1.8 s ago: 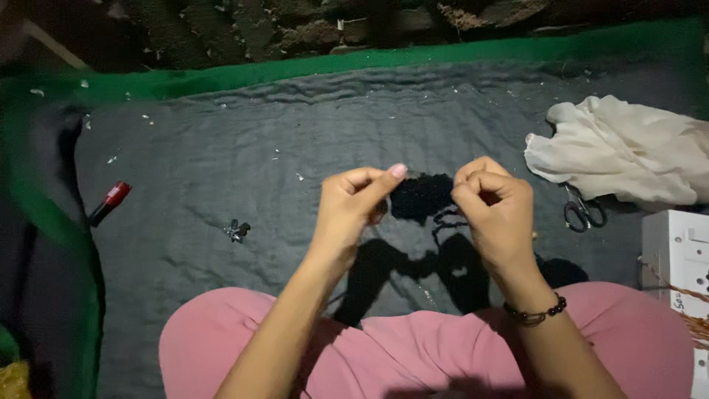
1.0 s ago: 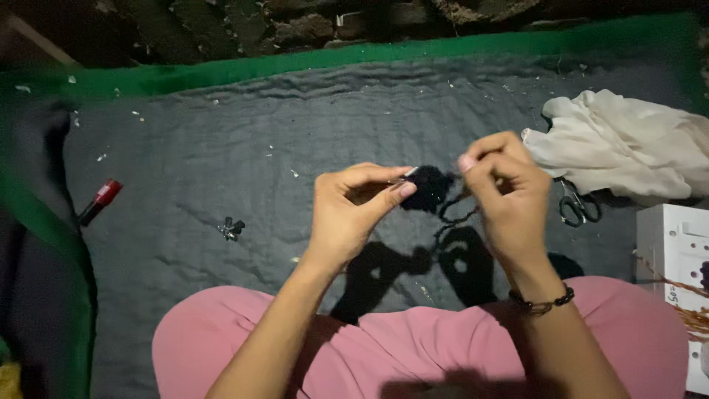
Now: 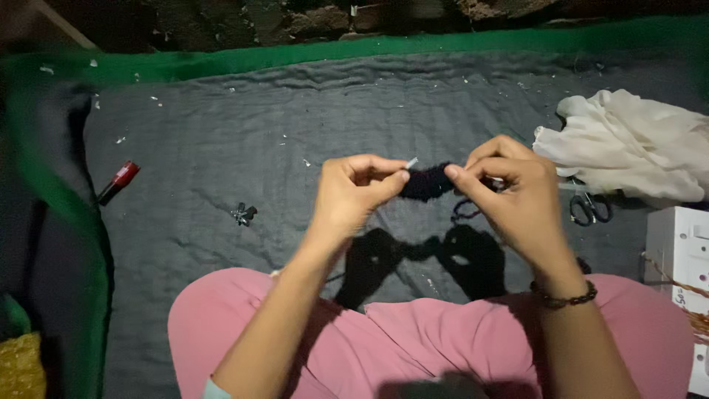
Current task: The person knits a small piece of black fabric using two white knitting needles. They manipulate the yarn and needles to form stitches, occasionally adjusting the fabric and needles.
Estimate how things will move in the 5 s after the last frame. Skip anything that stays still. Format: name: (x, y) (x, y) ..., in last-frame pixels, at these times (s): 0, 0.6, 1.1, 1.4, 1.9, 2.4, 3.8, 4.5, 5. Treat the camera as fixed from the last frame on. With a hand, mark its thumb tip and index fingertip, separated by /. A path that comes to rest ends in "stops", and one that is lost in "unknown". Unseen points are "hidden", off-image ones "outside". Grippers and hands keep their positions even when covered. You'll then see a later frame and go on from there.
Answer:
black knitted fabric: (427, 183) (441, 183) (443, 185) (450, 196) (415, 150) (436, 203) (405, 154) (417, 183) (425, 194)
white knitting needle: (346, 217) (358, 201) (353, 208) (374, 210) (336, 204) (386, 199) (352, 159) (361, 212) (352, 214)
white knitting needle: (510, 182) (486, 193) (535, 186) (516, 191) (394, 113) (464, 210) (456, 146) (460, 192) (450, 203)
left hand: (408, 172)/(410, 164) (423, 169)/(427, 164) (416, 174)/(425, 167) (436, 188)/(443, 173) (424, 175)/(426, 157) (419, 173)/(436, 176) (390, 146)/(395, 138) (401, 162)/(412, 157) (416, 180)/(427, 172)
right hand: (453, 174)/(462, 183) (465, 163)/(472, 184) (473, 169)/(489, 186) (465, 166)/(476, 187) (424, 206)/(434, 210) (459, 179)/(452, 203) (426, 197)/(436, 209) (448, 202)/(446, 188) (440, 190)/(430, 198)

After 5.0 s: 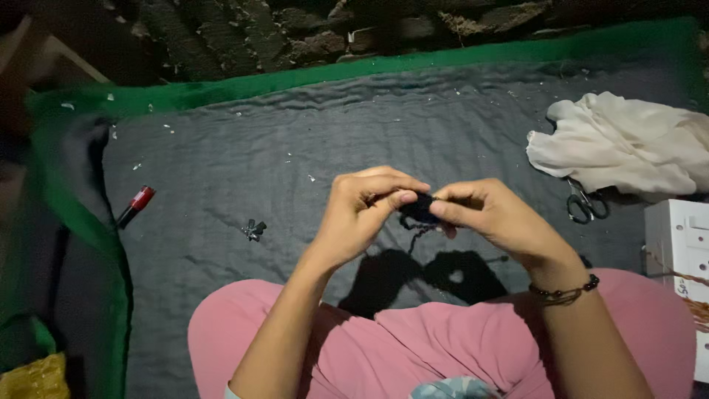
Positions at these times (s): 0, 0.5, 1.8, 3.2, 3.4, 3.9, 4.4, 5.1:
black knitted fabric: (421, 208) (410, 180) (400, 177) (396, 196) (398, 203) (413, 215) (414, 205) (424, 234)
white knitting needle: (354, 231) (347, 233) (394, 261) (516, 179) (515, 183) (469, 182) (428, 166) (458, 230)
white knitting needle: (445, 216) (457, 188) (406, 252) (329, 201) (328, 202) (351, 218) (346, 223) (368, 243)
left hand: (411, 196)/(421, 188) (383, 165)/(388, 154) (377, 172)/(385, 176) (400, 174)/(397, 164) (402, 180)/(401, 170) (417, 200)/(418, 185) (410, 192)/(406, 176) (421, 215)/(430, 206)
right hand: (436, 204)/(428, 212) (447, 194)/(440, 177) (397, 224)/(380, 234) (497, 187)/(481, 170) (496, 192)/(482, 178) (474, 190)/(471, 174) (447, 185)/(441, 208) (451, 210)/(460, 228)

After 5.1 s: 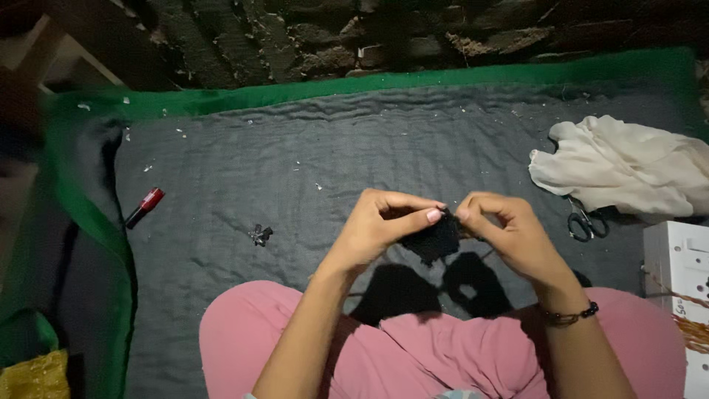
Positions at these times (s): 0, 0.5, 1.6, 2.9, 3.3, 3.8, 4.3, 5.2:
black knitted fabric: (433, 237) (426, 227) (448, 236) (438, 212) (438, 224) (438, 230) (453, 228) (434, 226)
white knitting needle: (465, 234) (455, 218) (491, 216) (506, 209) (510, 217) (550, 213) (486, 202) (501, 199)
white knitting needle: (379, 244) (352, 219) (385, 233) (376, 239) (385, 246) (365, 236) (386, 236) (361, 237)
left hand: (432, 218)/(440, 210) (442, 202)/(423, 201) (454, 225)/(456, 208) (426, 195)/(423, 187) (430, 204)/(435, 198) (432, 211)/(435, 203) (450, 219)/(450, 203) (432, 207)/(434, 199)
right hand: (459, 215)/(467, 232) (454, 204)/(459, 228) (464, 202)/(479, 222) (467, 194)/(472, 207) (484, 198)/(494, 220) (485, 200)/(507, 225) (488, 188)/(482, 206) (469, 203)/(476, 216)

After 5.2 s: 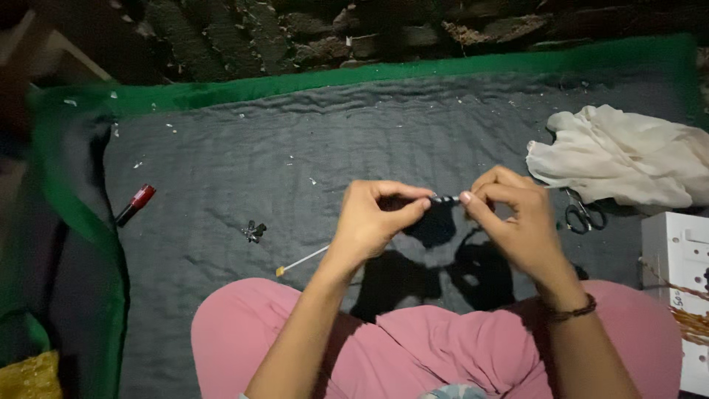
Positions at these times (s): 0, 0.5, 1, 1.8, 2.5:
black knitted fabric: (431, 222) (437, 220) (435, 217) (434, 207) (424, 198)
white knitting needle: (498, 193) (466, 203) (537, 205) (432, 171) (494, 205)
white knitting needle: (357, 234) (371, 226) (362, 228) (363, 229) (369, 229)
left hand: (428, 203)/(431, 194) (436, 193)/(427, 200) (431, 197)/(435, 190) (433, 199)/(433, 184) (429, 181)/(419, 175)
right hand: (466, 197)/(473, 210) (468, 191)/(465, 214) (469, 192)/(494, 212) (451, 204)/(463, 216) (458, 184)/(465, 201)

